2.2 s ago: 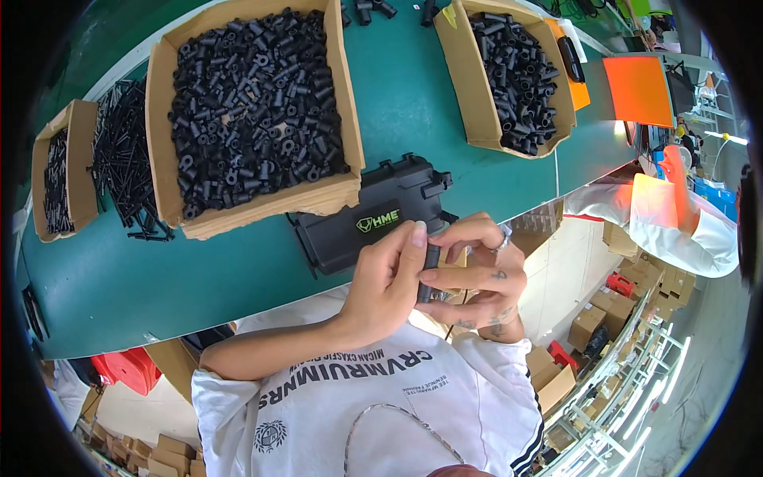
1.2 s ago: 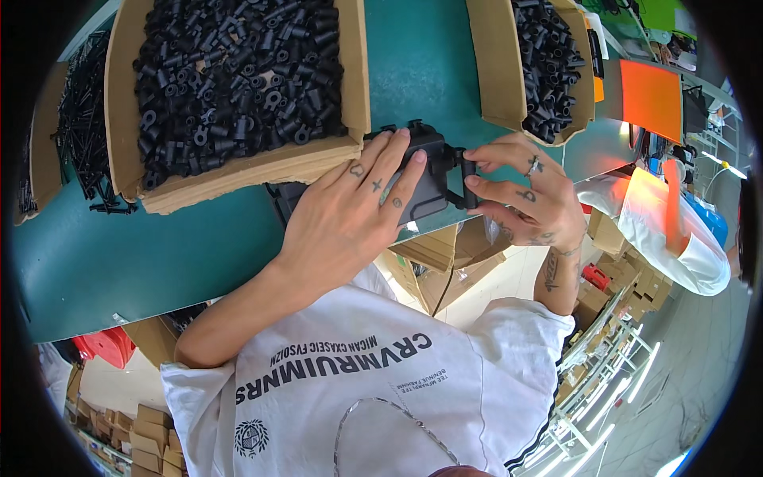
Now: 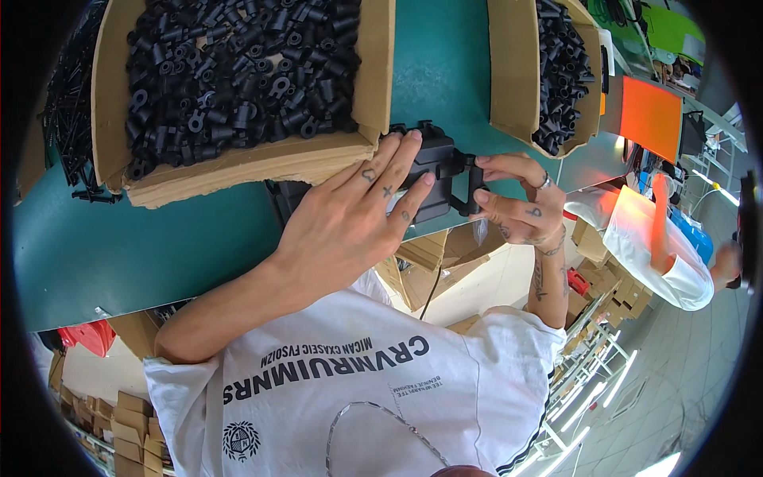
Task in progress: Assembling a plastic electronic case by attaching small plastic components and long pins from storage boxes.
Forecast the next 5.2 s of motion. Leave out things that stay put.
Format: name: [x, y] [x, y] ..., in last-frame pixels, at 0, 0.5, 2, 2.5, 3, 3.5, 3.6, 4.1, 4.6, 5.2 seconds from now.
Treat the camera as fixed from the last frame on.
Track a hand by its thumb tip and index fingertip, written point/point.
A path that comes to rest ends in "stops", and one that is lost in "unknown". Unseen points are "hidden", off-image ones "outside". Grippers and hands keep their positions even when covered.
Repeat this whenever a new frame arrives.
left hand: [383, 228]/[427, 178] [385, 226]/[431, 177] [401, 212]/[419, 168] [391, 218]/[421, 168] [393, 217]/[423, 167] [393, 215]/[437, 164] [394, 213]/[456, 168] [410, 201]/[471, 167] [418, 202]/[470, 165] [415, 217]/[480, 170]
right hand: [476, 208]/[474, 195] [468, 200]/[476, 182] [454, 174]/[472, 169] [470, 208]/[480, 183] [468, 204]/[468, 187] [468, 203]/[464, 189] [468, 202]/[464, 187] [468, 204]/[484, 182] [471, 200]/[483, 187] [472, 196]/[478, 181]

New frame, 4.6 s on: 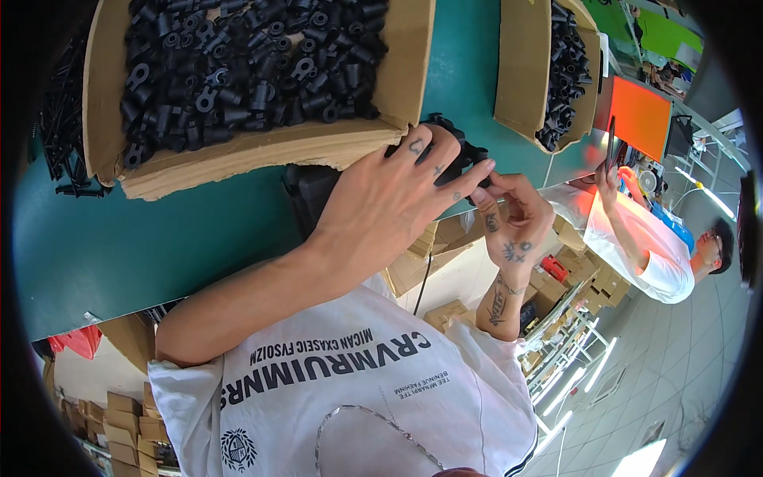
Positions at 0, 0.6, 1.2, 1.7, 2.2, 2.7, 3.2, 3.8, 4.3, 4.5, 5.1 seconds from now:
black plastic HME case: [379, 174] [384, 167] [397, 237] outside hidden hidden hidden hidden hidden hidden hidden
small black plastic hinge connector: [482, 171] [476, 173] [498, 259] outside hidden hidden hidden hidden hidden hidden hidden
left hand: [424, 192]/[476, 158] [417, 206]/[485, 163] [415, 272]/[481, 237] unknown
right hand: [471, 191]/[483, 178] [474, 188]/[481, 173] [449, 282]/[479, 194] outside unknown

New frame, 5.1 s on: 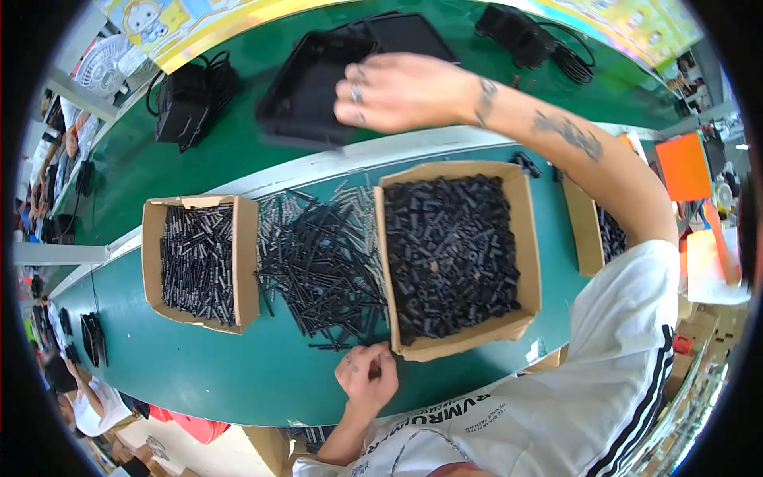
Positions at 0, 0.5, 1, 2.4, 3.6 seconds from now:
black plastic HME case: [315, 91] [543, 343] [503, 369] [480, 362] [491, 371]
left hand: [383, 349]/[383, 350] [534, 411]/[524, 332] [502, 421]/[514, 366] [460, 387]/[492, 360] [462, 387]/[495, 363]
right hand: [365, 111]/[358, 104] [528, 381]/[511, 378] [589, 307]/[589, 305] [564, 349]/[565, 345] [565, 342]/[579, 346]

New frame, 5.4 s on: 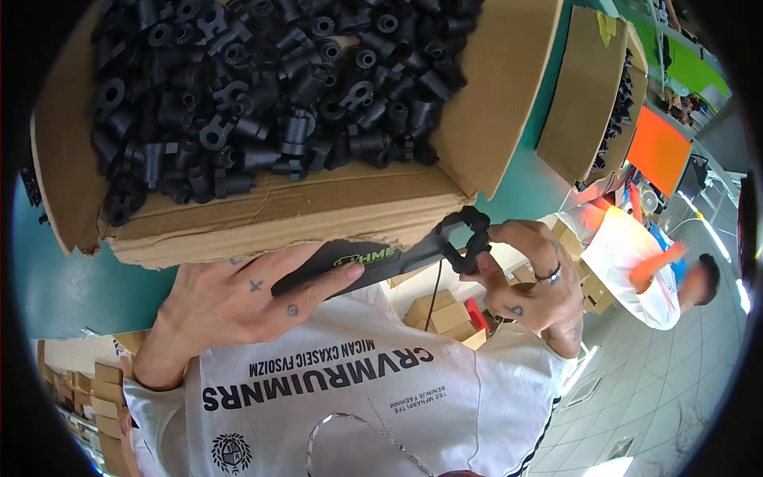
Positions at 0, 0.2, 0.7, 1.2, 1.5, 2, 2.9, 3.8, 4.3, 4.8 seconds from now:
black plastic HME case: [352, 256] [353, 257] [350, 256] [345, 249] [346, 247] [352, 241] hidden hidden hidden hidden
small black plastic hinge connector: [477, 244] [475, 241] [475, 235] [468, 234] [467, 232] [465, 232] hidden hidden hidden hidden
left hand: [286, 292]/[349, 279] [285, 293]/[345, 278] [289, 293]/[345, 277] [285, 295]/[342, 274] [288, 292]/[345, 271] [292, 288]/[348, 268] [84, 276]/[69, 273] [74, 235]/[72, 236] [76, 215]/[70, 210] unknown
right hand: [485, 251]/[513, 285] [476, 255]/[498, 268] [457, 258]/[490, 215] [431, 254]/[484, 238] [444, 257]/[482, 239] [443, 268]/[484, 207] unknown

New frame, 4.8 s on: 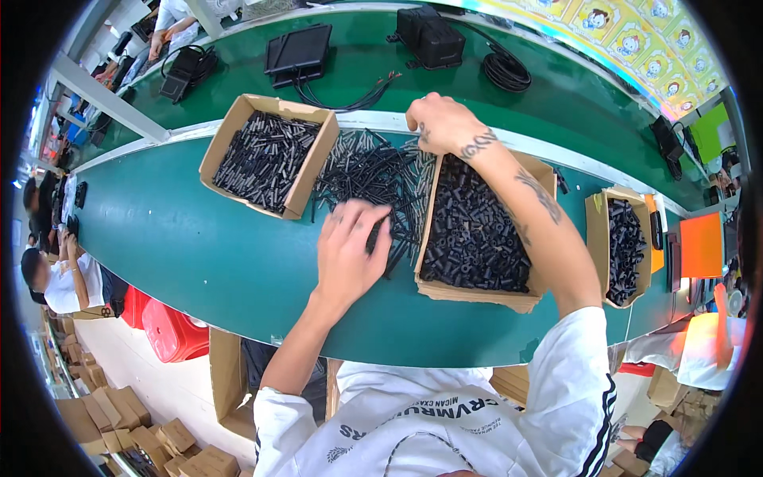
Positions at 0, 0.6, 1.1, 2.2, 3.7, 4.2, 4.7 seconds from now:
small metal spring: hidden hidden [431, 122] [448, 132] [474, 206] [455, 211] [438, 230]
left hand: [383, 222]/[386, 210] [408, 161]/[404, 151] [414, 132]/[412, 125] [425, 141]/[419, 137] [365, 188]/[363, 187] [413, 228]/[408, 222] [422, 240]/[419, 229]
right hand: [426, 141]/[418, 126] [424, 146]/[418, 140] [443, 121]/[434, 115] [450, 130]/[453, 126] [485, 209]/[482, 194] [465, 213]/[465, 201] [453, 229]/[451, 218]

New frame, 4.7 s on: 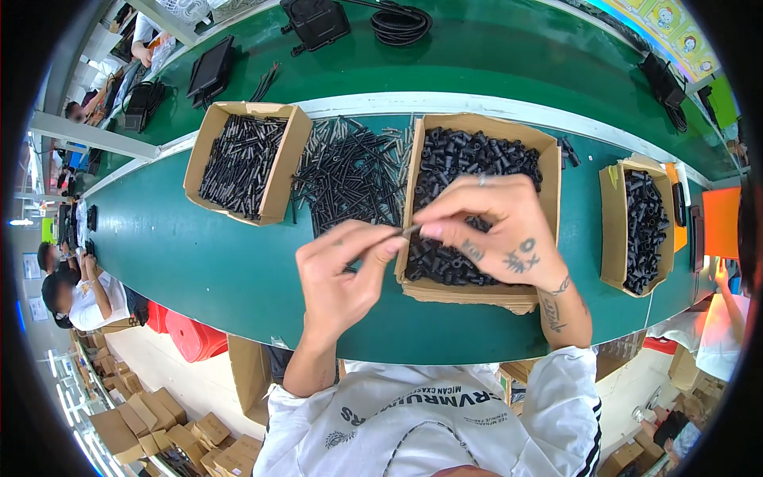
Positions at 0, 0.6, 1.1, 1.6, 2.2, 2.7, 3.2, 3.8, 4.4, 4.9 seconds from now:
long black pin: hidden hidden hidden hidden [357, 132] [344, 142] [348, 143] [347, 151] [336, 167] hidden
small metal spring: hidden hidden hidden hidden [359, 146] [331, 135] [338, 139] [343, 144] hidden hidden
left hand: [397, 240]/[394, 229] [309, 212]/[304, 208] [216, 192]/[210, 197] [260, 177]/[259, 172] [339, 131]/[355, 128] [306, 125]/[324, 116] [316, 130]/[331, 123] [316, 128]/[345, 128] [306, 142]/[334, 135] [292, 177]/[299, 167]
right hand: [426, 231]/[422, 218] [427, 235]/[428, 222] [357, 115]/[358, 103] [353, 120]/[352, 99] [369, 142]/[366, 129] [359, 159]/[360, 145] [362, 157]/[365, 146] [352, 169]/[351, 140] [350, 177]/[348, 152] [348, 186]/[365, 167]

